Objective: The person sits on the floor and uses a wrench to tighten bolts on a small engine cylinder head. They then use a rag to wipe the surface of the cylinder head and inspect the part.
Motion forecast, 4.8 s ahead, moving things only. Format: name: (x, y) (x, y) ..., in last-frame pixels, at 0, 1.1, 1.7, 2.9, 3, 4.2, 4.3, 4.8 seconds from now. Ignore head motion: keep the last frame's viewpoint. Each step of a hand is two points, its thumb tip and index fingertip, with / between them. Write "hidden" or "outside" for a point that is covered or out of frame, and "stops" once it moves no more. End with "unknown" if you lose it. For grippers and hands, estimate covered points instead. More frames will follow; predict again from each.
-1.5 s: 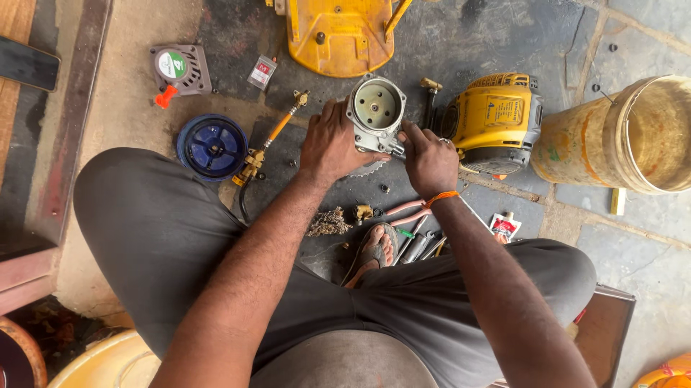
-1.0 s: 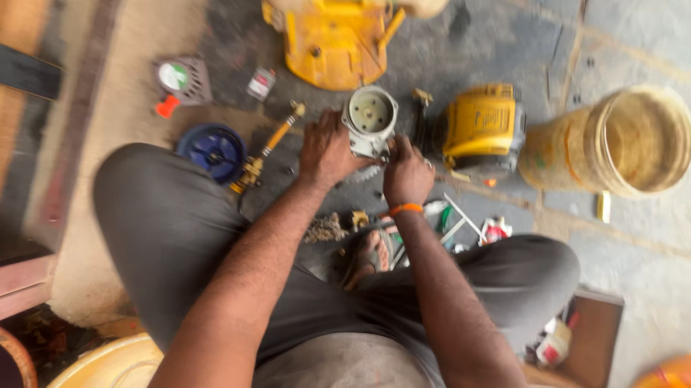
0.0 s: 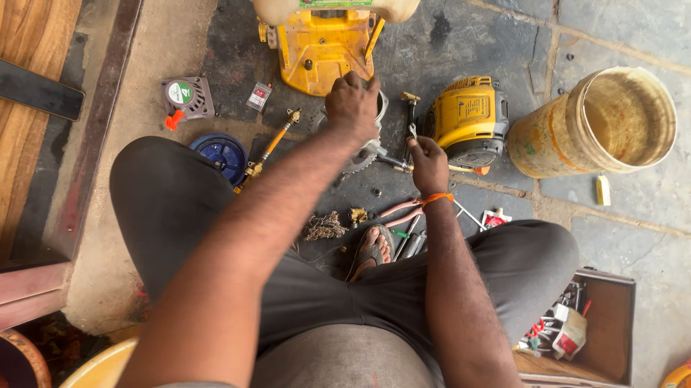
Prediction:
silver metal cylinder head assembly with gear: (368, 140) (349, 128) stops
dirty crumpled rag: (325, 226) (325, 226) (325, 226) (310, 227) (313, 227) (412, 151) (403, 147) (338, 172)
left hand: (365, 138)/(373, 80) (355, 164)/(324, 90) (364, 161)/(334, 109) (223, 62)/(309, 84) (219, 67)/(327, 85) (372, 158)/(382, 144) (362, 154)/(378, 160) (311, 137)/(334, 150)
right hand: (407, 136)/(410, 137) (373, 137)/(375, 131) (371, 142)/(376, 141) (316, 234)/(314, 208) (318, 243)/(312, 220) (413, 152)/(415, 149) (397, 163)/(395, 154) (326, 192)/(334, 167)

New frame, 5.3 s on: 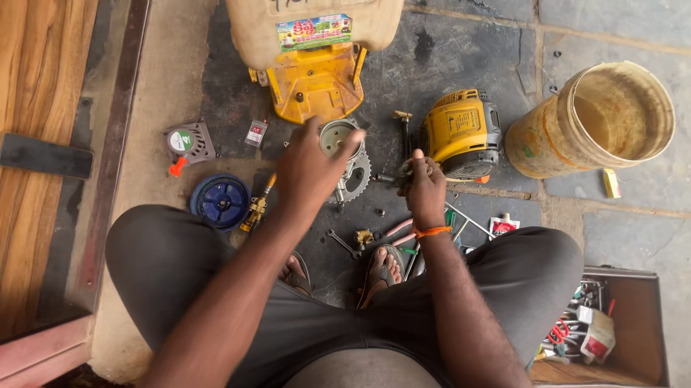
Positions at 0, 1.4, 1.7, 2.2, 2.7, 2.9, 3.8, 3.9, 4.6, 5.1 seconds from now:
dirty crumpled rag: (408, 176) (392, 189) (392, 175) (374, 178) (402, 172) (383, 172) (394, 161) (392, 161) (320, 161) (321, 161)
left hand: (363, 141)/(323, 126) (339, 147)/(312, 154) (336, 169)/(313, 167) (337, 172)/(315, 171) (338, 170)/(312, 168) (340, 171)/(316, 169) (376, 181)/(338, 184) (379, 182)/(343, 188) (299, 159)/(321, 160) (327, 160)/(319, 146)
right hand: (413, 154)/(404, 167) (410, 160)/(397, 166) (406, 159)/(405, 147) (373, 155)/(376, 156) (419, 145)/(403, 154) (383, 163)/(383, 157) (391, 147)/(393, 151) (388, 150)/(389, 151) (330, 187)/(327, 166) (346, 171)/(355, 154)

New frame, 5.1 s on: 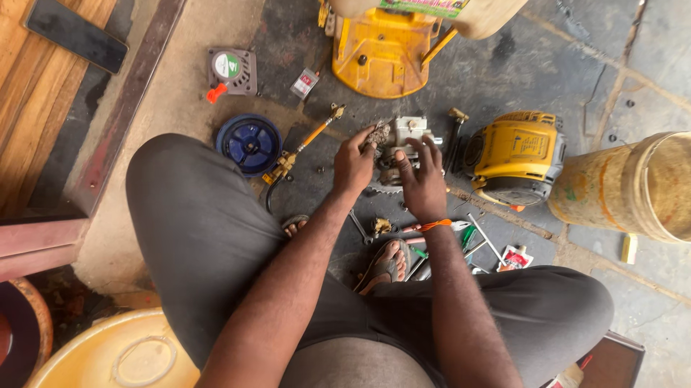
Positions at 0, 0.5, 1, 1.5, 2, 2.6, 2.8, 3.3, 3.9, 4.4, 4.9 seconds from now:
dirty crumpled rag: (377, 137) (357, 134) (373, 143) (362, 147) (366, 147) (385, 150) (433, 153) (419, 248) (427, 246) stops
brass flanged fitting: (382, 226) (382, 226) (382, 226) (382, 226) (382, 226) (382, 226) (382, 226) (382, 226) (382, 226) (382, 226) (363, 222)
left hand: (378, 136)/(374, 119) (368, 123)/(358, 140) (362, 151)/(360, 133) (374, 154)/(367, 155) (361, 132)/(362, 129) (368, 128)/(378, 131) (400, 136)/(409, 134) (305, 98)/(310, 97) (334, 116)/(333, 116) (364, 140)/(356, 137) (369, 143)/(357, 138)
right hand: (396, 155)/(409, 140) (390, 159)/(405, 140) (393, 155)/(404, 140) (393, 153)/(402, 141) (394, 149)/(402, 138) (381, 169)/(395, 130) (423, 149)/(433, 132) (412, 232)/(419, 215) (375, 229)/(364, 216) (383, 219)/(381, 208) (364, 223)/(364, 209)

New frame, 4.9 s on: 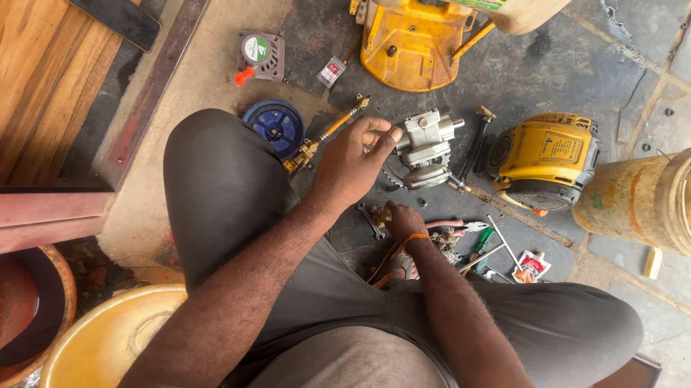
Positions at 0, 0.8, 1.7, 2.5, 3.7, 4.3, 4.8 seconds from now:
brass flanged fitting: (381, 216) (430, 210) (498, 157) (489, 121) (443, 177) (440, 186) (342, 97)
left hand: (399, 135)/(386, 130) (418, 181)/(419, 177) (441, 159)/(416, 127) (433, 171)/(400, 119) (401, 134)/(423, 142) (442, 182)/(438, 178) (375, 106)/(371, 112)
right hand: (381, 216)/(382, 203) (430, 195)/(422, 181) (480, 143)/(478, 140) (478, 122)/(474, 115) (462, 128)/(426, 133) (476, 140)/(421, 155) (365, 217)/(373, 195)

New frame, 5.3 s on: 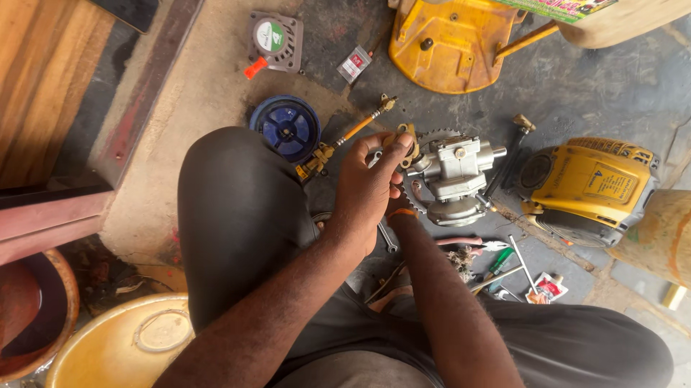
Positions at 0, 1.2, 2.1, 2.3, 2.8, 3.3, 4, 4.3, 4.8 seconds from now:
brass flanged fitting: (402, 147) (437, 162) (457, 206) (460, 209) (461, 195) (459, 194) (450, 198) (460, 208) (464, 209)
small sealing ring: hidden (460, 249) (469, 222) (467, 217) (463, 191) (460, 189) (456, 221) (467, 218) (464, 218)
left hand: (409, 139)/(404, 144) (437, 152)/(430, 149) (461, 206)/(448, 197) (467, 204)/(452, 198) (454, 183)/(457, 198) (452, 183)/(459, 195) (451, 191)/(455, 182) (461, 198)/(464, 192) (469, 209)/(470, 198)
right hand: (366, 191)/(373, 167) (476, 254)/(471, 233) (461, 237)/(482, 216) (492, 231)/(510, 216) (430, 236)/(443, 220) (422, 236)/(435, 223) (465, 236)/(470, 229) (480, 225)/(485, 222) (477, 221)/(488, 212)

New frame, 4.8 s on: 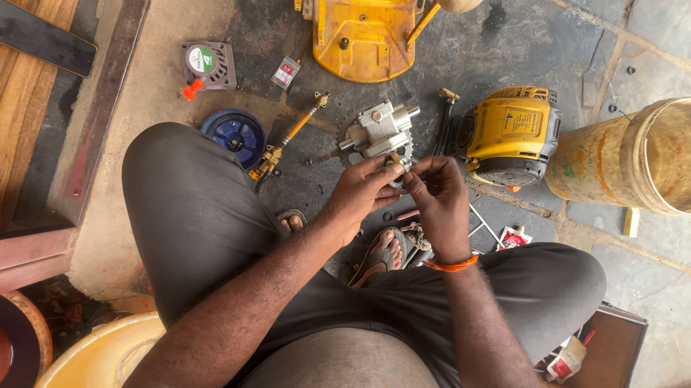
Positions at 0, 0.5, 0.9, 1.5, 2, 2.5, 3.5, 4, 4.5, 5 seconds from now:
brass flanged fitting: (395, 170) (412, 195) (410, 197) (411, 182) (438, 127) (426, 115) (419, 116) (422, 105) stops
small sealing ring: (397, 178) (408, 197) (405, 192) hidden hidden hidden hidden hidden hidden hidden
left hand: (396, 167)/(401, 162) (408, 181)/(412, 184) (405, 173)/(416, 182) (393, 167)/(410, 183) (405, 155)/(352, 112) (403, 170)/(362, 114) (404, 166)/(364, 110) (380, 131)/(336, 104) (175, 141)/(145, 108) (289, 231)/(298, 220)
right hand: (407, 177)/(416, 168) (427, 180)/(396, 162) (424, 186)/(392, 168) (407, 174)/(402, 161) (432, 125)/(429, 114) (415, 121)/(409, 104) (404, 106)/(398, 95) (455, 89)/(452, 83) (497, 95)/(490, 87) (492, 176)/(506, 177)

